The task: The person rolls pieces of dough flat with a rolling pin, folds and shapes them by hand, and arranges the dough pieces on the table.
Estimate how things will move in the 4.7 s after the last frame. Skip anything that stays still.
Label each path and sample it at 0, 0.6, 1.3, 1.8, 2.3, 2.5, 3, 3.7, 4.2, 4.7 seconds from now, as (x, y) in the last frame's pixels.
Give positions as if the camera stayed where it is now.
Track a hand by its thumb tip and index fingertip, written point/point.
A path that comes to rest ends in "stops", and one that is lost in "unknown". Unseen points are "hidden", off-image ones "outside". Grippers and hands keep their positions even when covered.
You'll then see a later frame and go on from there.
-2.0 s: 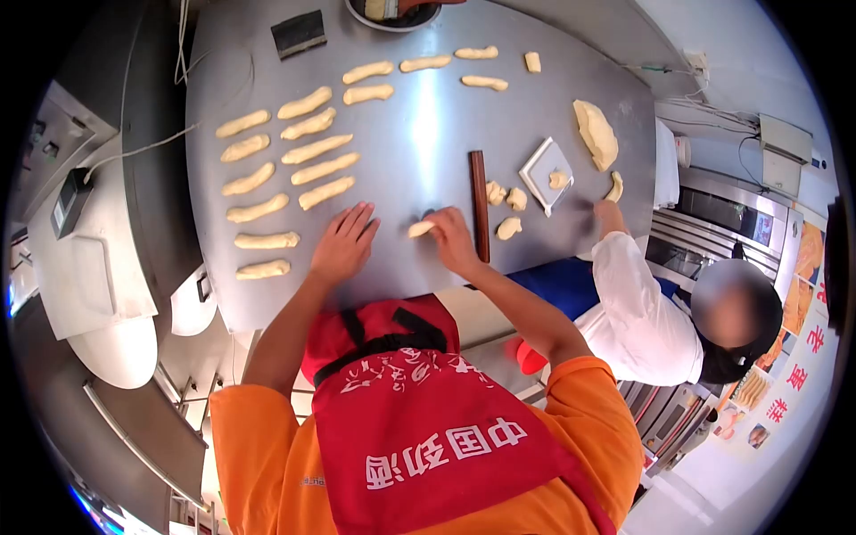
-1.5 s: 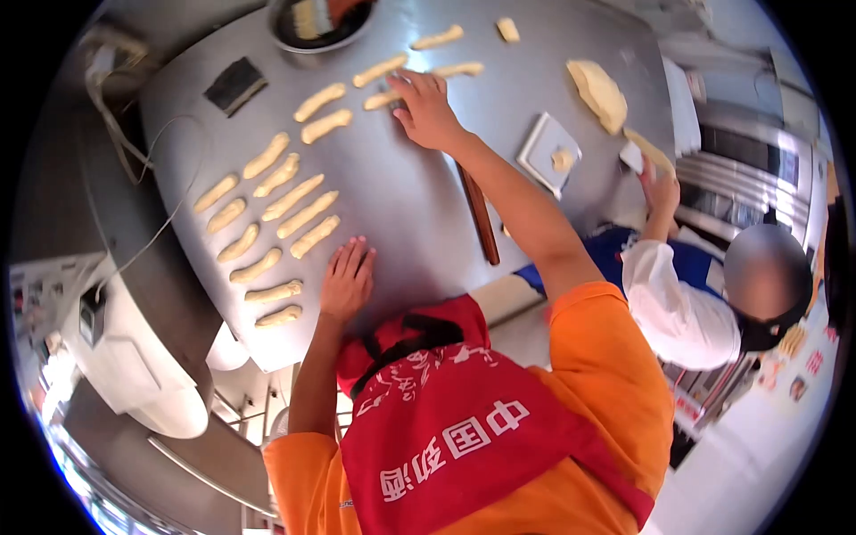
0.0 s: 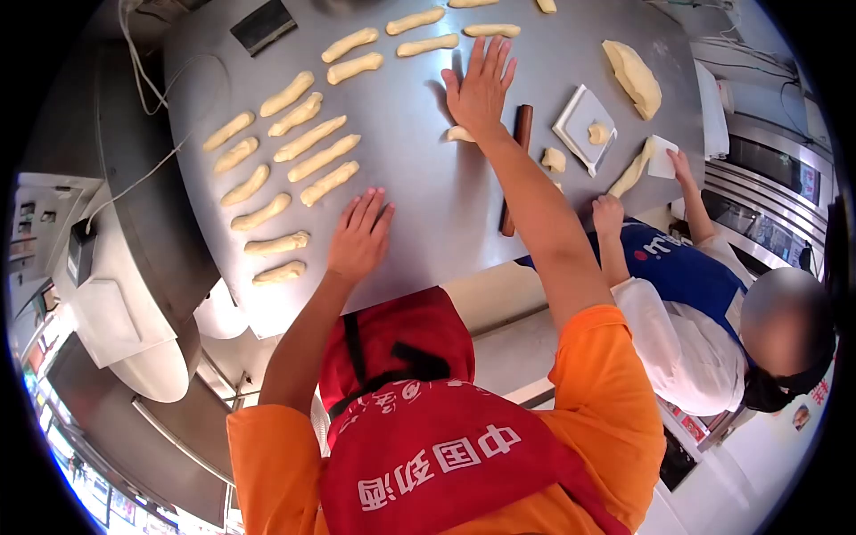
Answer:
pale dough piece: (464, 134) (452, 206) (449, 201) (370, 89) stops
pale dough piece: (545, 196) (545, 196) (545, 196) (545, 196) (545, 196) (549, 194) (448, 248) (451, 190) (409, 228) (289, 297)
left hand: (384, 230)/(392, 205) (383, 233)/(389, 206) (383, 232)/(391, 206) (380, 231)/(386, 206) (384, 229)/(391, 205) (384, 230)/(390, 206) (384, 231)/(392, 206) (382, 232)/(389, 205) (402, 313)/(398, 306) (389, 311)/(388, 297)
right hand: (443, 75)/(484, 45) (424, 204)/(444, 164) (450, 215)/(457, 179) (379, 93)/(368, 80) (506, 183)/(515, 170) (551, 204)/(564, 205) (455, 253)/(457, 223) (433, 178)/(459, 147) (404, 242)/(405, 233) (310, 302)/(303, 277)

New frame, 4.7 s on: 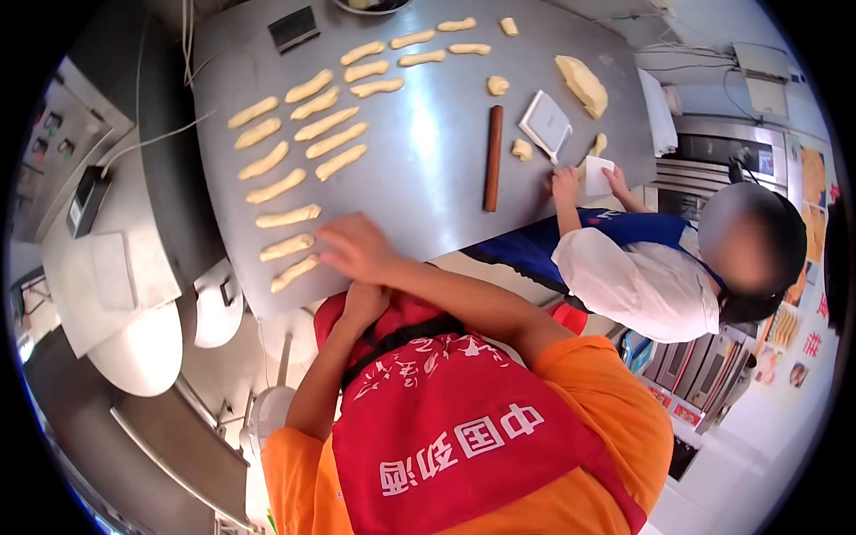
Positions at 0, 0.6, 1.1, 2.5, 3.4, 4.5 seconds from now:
pale dough piece: (522, 150) (518, 147) hidden (345, 193) (350, 180) (350, 180)
pale dough piece: (498, 86) (498, 86) (498, 86) (498, 86) (444, 174) (429, 195)
left hand: (393, 278)/(391, 266) (416, 192)/(417, 176) (415, 192)/(415, 176) (390, 243)/(394, 226) (390, 241)/(390, 224) (378, 252)/(378, 243)
right hand: (324, 258)/(321, 232) (515, 150)/(518, 141) (430, 216)/(443, 182) (334, 201)/(330, 186) (451, 178)/(444, 166) (429, 202)/(430, 183)

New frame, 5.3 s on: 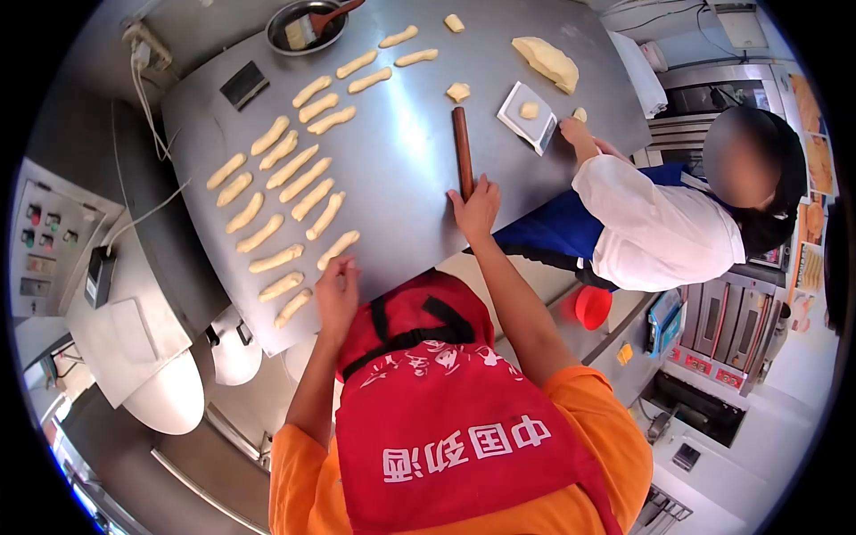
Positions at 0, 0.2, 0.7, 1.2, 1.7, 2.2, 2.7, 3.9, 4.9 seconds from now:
wooden rolling pin: (464, 159) (448, 171) (492, 169) (485, 168) (463, 166) (464, 169) (441, 170) (469, 166) (465, 166)
pale dough piece: (457, 92) (457, 92) (457, 92) (438, 172) (415, 141) (412, 205) (392, 166) (354, 134) (354, 134)
pale dough piece: (225, 170) (225, 170) (225, 170) (225, 170) (225, 170) (225, 170) (225, 170) (225, 170) (247, 156)
left hand: (351, 263)/(352, 258) (398, 223)/(396, 220) (470, 99)/(459, 82) (438, 184)/(445, 162) (451, 108)/(433, 74) (436, 240)/(428, 198) (444, 158)/(430, 122) (331, 150)/(321, 134) (250, 136)/(249, 150)
right hand: (463, 190)/(482, 176) (462, 204)/(471, 195) (502, 197)/(507, 192) (491, 199)/(499, 192) (477, 197)/(488, 188) (479, 201)/(491, 192) (465, 204)/(472, 196) (476, 198)/(486, 189) (476, 198)/(487, 190)

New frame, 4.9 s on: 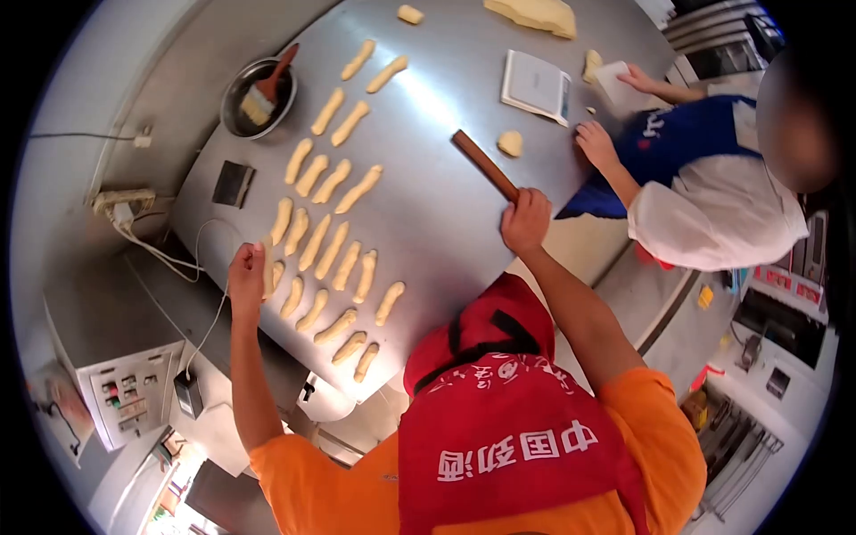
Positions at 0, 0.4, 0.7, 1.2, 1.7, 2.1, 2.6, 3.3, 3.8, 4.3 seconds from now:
wooden rolling pin: (490, 169) (491, 171) (492, 171) (492, 172) (488, 176) (468, 227) (476, 164) (465, 224) (475, 304) (481, 151)
pale dough piece: (265, 263) (450, 218) (453, 231) (465, 236) (476, 236) (468, 228) (468, 205) (464, 217) (462, 233) (466, 232)
left hand: (258, 244)/(265, 250) (470, 223)/(443, 216) (465, 253)/(428, 225) (469, 254)/(435, 222) (455, 232)/(418, 203) (455, 236)/(429, 202) (445, 135)/(433, 128) (435, 164)/(419, 150) (455, 316)/(444, 291) (451, 190)/(445, 177)
right hand: (511, 204)/(519, 192) (512, 205)/(520, 194) (512, 205)/(520, 193) (512, 205)/(520, 195) (506, 206)/(514, 191) (484, 232)/(500, 197) (476, 172)/(484, 150) (482, 174)/(494, 149) (491, 300)/(495, 281) (480, 201)/(483, 189)

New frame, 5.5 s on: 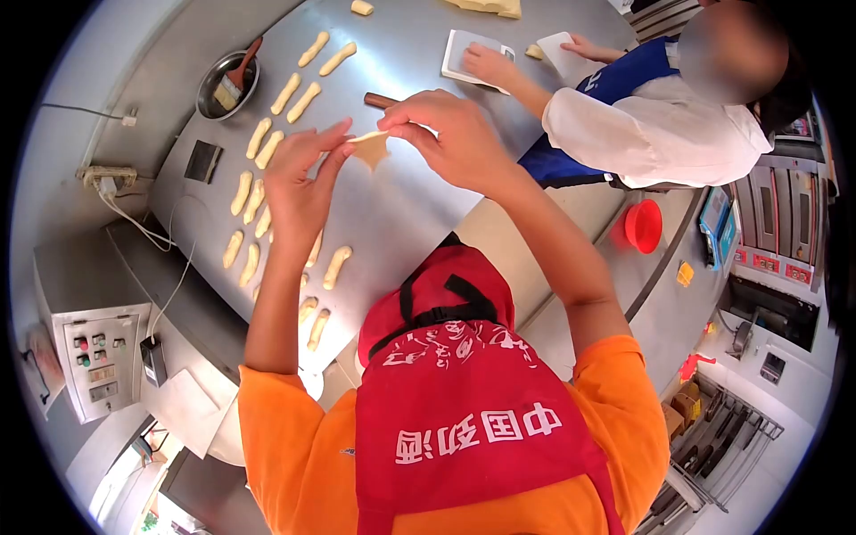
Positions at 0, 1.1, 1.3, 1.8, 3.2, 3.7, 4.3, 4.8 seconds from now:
pale dough piece: (369, 147) (378, 173) (381, 175) (384, 183) (392, 205) (396, 219) (398, 232) (405, 51)
left hand: (346, 147)/(347, 129) (361, 156)/(351, 141) (364, 142)/(358, 124) (372, 166)/(367, 147) (378, 195)/(377, 187) (392, 216)/(389, 203) (365, 204)/(354, 189) (381, 199)/(359, 182)
right hand: (393, 126)/(391, 124) (395, 148)/(387, 131) (377, 135)/(366, 121) (383, 159)/(372, 146) (398, 192)/(394, 183) (404, 212)/(394, 201) (403, 242)/(389, 216) (395, 63)/(398, 49)

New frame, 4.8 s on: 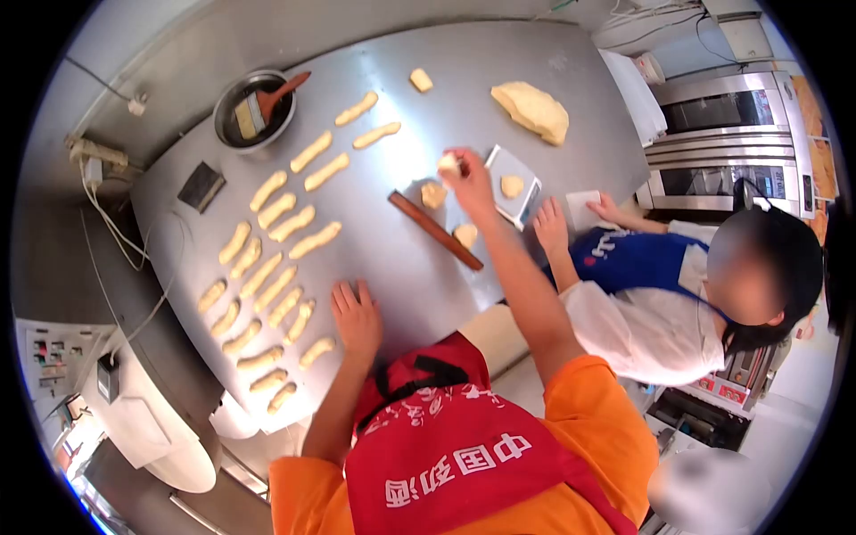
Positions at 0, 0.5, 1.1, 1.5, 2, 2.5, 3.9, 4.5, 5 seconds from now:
wooden rolling pin: (436, 230) (436, 230) (436, 230) (441, 227) (432, 232) (425, 227) (406, 293) (420, 234) (401, 286)
pale dough piece: (451, 163) (449, 71) (439, 80) (439, 80) (439, 80) hidden hidden hidden hidden
pale dough piece: (226, 318) (226, 318) (226, 318) (236, 298) (299, 341) (399, 299) (407, 301) (408, 282) (407, 286)
left hand: (375, 303)/(359, 280) (379, 300)/(361, 280) (239, 321)/(221, 314) (248, 305)/(240, 295) (288, 327)/(294, 316) (412, 316)/(388, 281) (401, 293)/(389, 258) (411, 224)/(402, 215) (398, 248)/(385, 241)
right hand: (436, 172)/(444, 156) (450, 67)/(466, 66) (435, 282)/(438, 268) (458, 283)/(458, 267) (456, 291)/(462, 277) (450, 263)/(465, 254) (427, 295)/(449, 269) (434, 248)/(442, 236) (433, 262)/(445, 255)

